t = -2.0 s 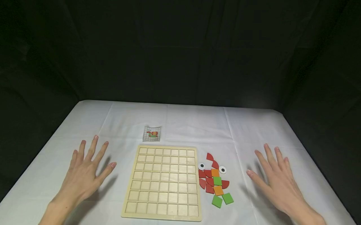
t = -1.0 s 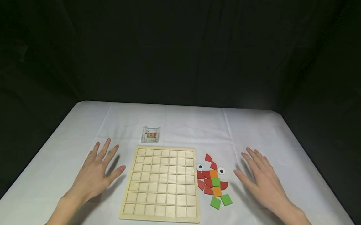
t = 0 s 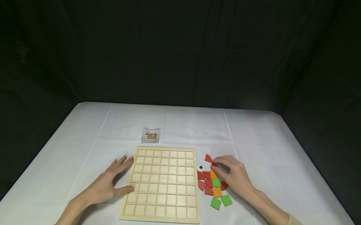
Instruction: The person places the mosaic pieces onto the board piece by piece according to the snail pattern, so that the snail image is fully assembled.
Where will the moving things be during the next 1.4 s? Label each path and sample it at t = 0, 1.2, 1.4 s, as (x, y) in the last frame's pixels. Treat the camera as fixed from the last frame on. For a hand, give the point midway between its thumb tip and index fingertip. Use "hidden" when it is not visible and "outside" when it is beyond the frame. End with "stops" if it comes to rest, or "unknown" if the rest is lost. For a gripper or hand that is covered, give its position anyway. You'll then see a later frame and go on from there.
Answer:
red quarter-circle tile: (213, 166) (210, 164) (205, 165)

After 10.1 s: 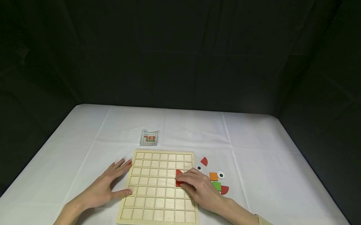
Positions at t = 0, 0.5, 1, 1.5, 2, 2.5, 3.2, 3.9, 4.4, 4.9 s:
orange square tile: (214, 176) (214, 176) (214, 176) (214, 176) (213, 177) (212, 176) (213, 175) (199, 177) (184, 179) (179, 178)

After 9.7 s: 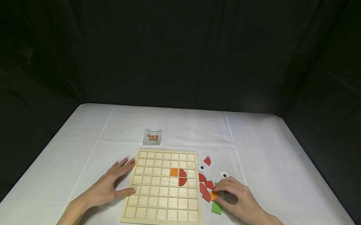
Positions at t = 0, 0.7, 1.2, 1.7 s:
orange square tile: (215, 196) (214, 191) (213, 190) (201, 187)
right hand: (219, 192) (218, 188) (218, 188) (207, 184)

